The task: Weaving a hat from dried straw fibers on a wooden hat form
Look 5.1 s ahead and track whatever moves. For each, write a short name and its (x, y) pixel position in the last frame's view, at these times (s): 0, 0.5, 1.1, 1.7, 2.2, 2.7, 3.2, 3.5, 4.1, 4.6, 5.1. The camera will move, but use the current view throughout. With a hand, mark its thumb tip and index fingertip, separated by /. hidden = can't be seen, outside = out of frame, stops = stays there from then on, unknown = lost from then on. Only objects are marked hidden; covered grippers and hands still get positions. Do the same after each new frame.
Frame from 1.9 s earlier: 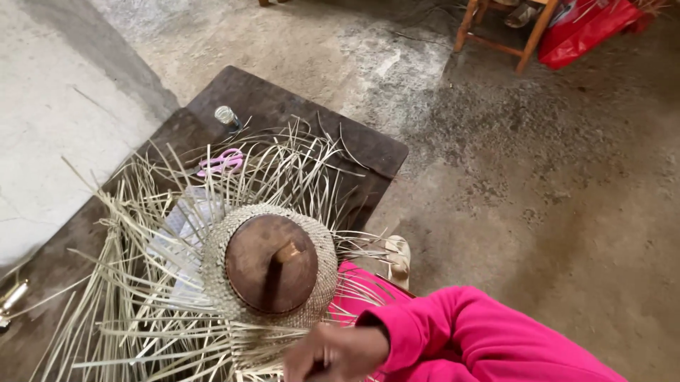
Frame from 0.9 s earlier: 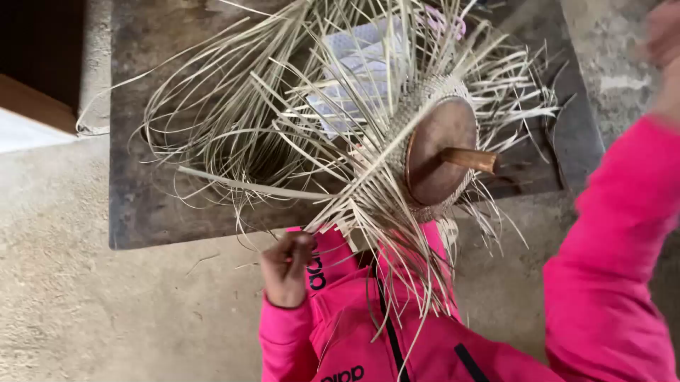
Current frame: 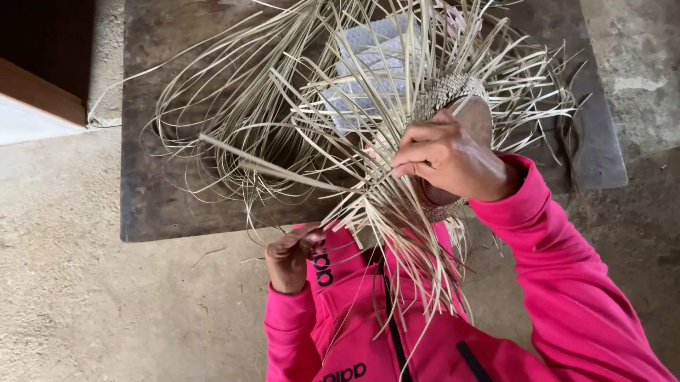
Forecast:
partly woven straw hat on wooden form: (436, 149) (439, 147) (441, 149) (445, 151) (461, 148) (482, 153) (490, 154) (487, 153) (459, 154) (450, 153) (448, 152)
left hand: (320, 237)/(321, 231) (298, 233)/(296, 223) (368, 196)/(361, 197) (367, 192)/(367, 207) (368, 193)/(368, 204) (365, 191)/(366, 206) (361, 192)/(365, 208) (358, 192)/(364, 205) (351, 202)/(353, 194) (366, 196)/(361, 197) (360, 198)/(361, 197)
right hand: (387, 175)/(387, 168) (396, 169)/(394, 161) (386, 172)/(396, 170) (435, 181)/(439, 174) (438, 137)/(428, 117) (495, 122)/(501, 126) (527, 113)/(531, 115) (528, 112)/(534, 120) (516, 60)/(516, 69) (422, 197)/(403, 167) (364, 179)/(362, 188)

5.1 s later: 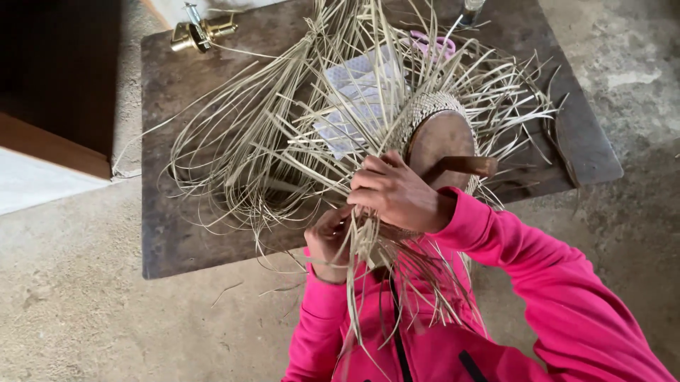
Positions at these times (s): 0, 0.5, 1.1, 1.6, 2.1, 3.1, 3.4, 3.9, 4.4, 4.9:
left hand: (355, 213)/(356, 212) (359, 214)/(360, 211) (359, 213)/(358, 218) (360, 211)/(362, 217) (359, 204)/(360, 215) (365, 202)/(364, 213) (365, 206)/(359, 219) (366, 205)/(365, 212) (372, 190)/(367, 213) (374, 194)/(372, 210)
right hand: (357, 195)/(355, 203) (369, 217)/(370, 220) (342, 200)/(345, 199) (371, 217)/(366, 213) (365, 213)/(360, 214) (367, 211)/(369, 210) (361, 198)/(370, 190) (375, 208)/(370, 203) (390, 213)/(383, 211) (375, 193)/(366, 182)

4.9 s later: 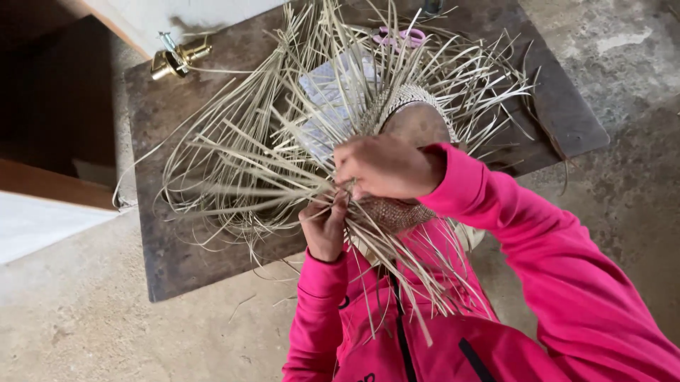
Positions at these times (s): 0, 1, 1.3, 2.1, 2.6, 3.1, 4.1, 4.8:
left hand: (350, 191)/(351, 207) (349, 188)/(352, 200) (349, 191)/(349, 197) (351, 184)/(355, 191) (353, 182)/(352, 179) (357, 178)/(356, 185) (357, 173)/(353, 185) (361, 168)/(358, 178)
right hand: (349, 191)/(340, 180) (356, 199)/(357, 195) (337, 188)/(348, 181) (345, 181)/(351, 180) (348, 180)/(352, 176) (354, 174)/(359, 179) (360, 170)/(367, 176) (365, 175)/(372, 177)

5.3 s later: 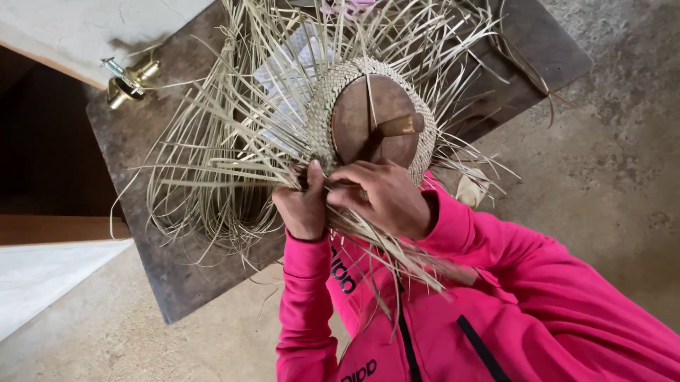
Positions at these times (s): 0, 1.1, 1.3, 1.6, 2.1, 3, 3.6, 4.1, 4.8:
partly woven straw hat on wooden form: (371, 127) (369, 133) (369, 133) (369, 133) (369, 133) (358, 137) (366, 135) (378, 127) (369, 136)
left hand: (315, 164)/(317, 181) (317, 220)/(281, 222) (465, 229)/(467, 220) (462, 233)/(454, 238) (466, 249)/(449, 242) (302, 271)/(300, 269) (269, 291)/(285, 288) (272, 291)/(272, 294) (281, 287)/(285, 293)
right hand: (333, 191)/(330, 180) (475, 240)/(463, 225) (475, 236)/(478, 231) (473, 230)/(477, 239) (472, 216)/(463, 228) (304, 266)/(293, 262) (334, 104)/(344, 121) unknown

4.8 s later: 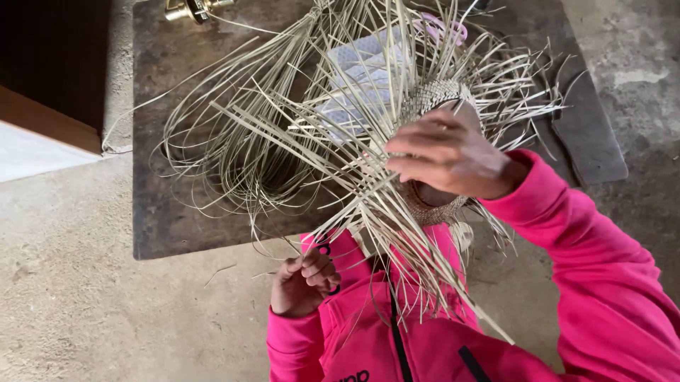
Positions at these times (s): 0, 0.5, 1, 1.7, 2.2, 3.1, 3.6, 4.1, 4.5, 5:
left hand: (302, 262)/(302, 268) (285, 249)/(291, 239) (364, 197)/(353, 188) (360, 194)/(362, 196) (359, 194)/(361, 197) (357, 195)/(363, 195) (358, 195)/(357, 194) (362, 194)/(363, 198) stops
right hand: (396, 171)/(395, 160) (390, 167)/(395, 167) (386, 168)/(392, 162) (385, 189)/(392, 186) (363, 196)/(368, 197) (371, 204)/(371, 204) (349, 178)/(358, 177) (364, 192)/(363, 189) (372, 198)/(370, 196) (356, 187)/(367, 178)

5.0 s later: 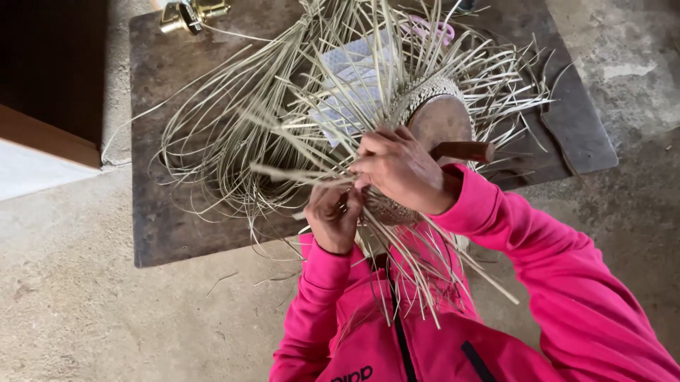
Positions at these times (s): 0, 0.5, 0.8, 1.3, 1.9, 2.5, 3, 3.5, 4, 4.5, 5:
partly woven straw hat on wooden form: (422, 149) (422, 147) (425, 147) (425, 146) (426, 144) (435, 144) (435, 145) (432, 146) (426, 148) (436, 145) (439, 145)
left hand: (356, 186)/(355, 191) (359, 181)/(359, 194) (357, 182)/(355, 187) (362, 179)/(359, 192) (366, 171)/(363, 181) (363, 161)/(357, 191) (369, 169)/(368, 185) (365, 164)/(368, 179) (359, 168)/(362, 172) (361, 169)/(360, 171) (497, 276)/(514, 258)
right hand: (349, 184)/(360, 174) (372, 191)/(366, 187) (350, 172)/(359, 168) (367, 184)/(370, 185) (352, 160)/(358, 154) (385, 213)/(387, 214) (405, 231)/(405, 213) (468, 281)/(460, 270) (491, 265)/(489, 272) (495, 255)/(486, 258) (503, 275)/(513, 284)

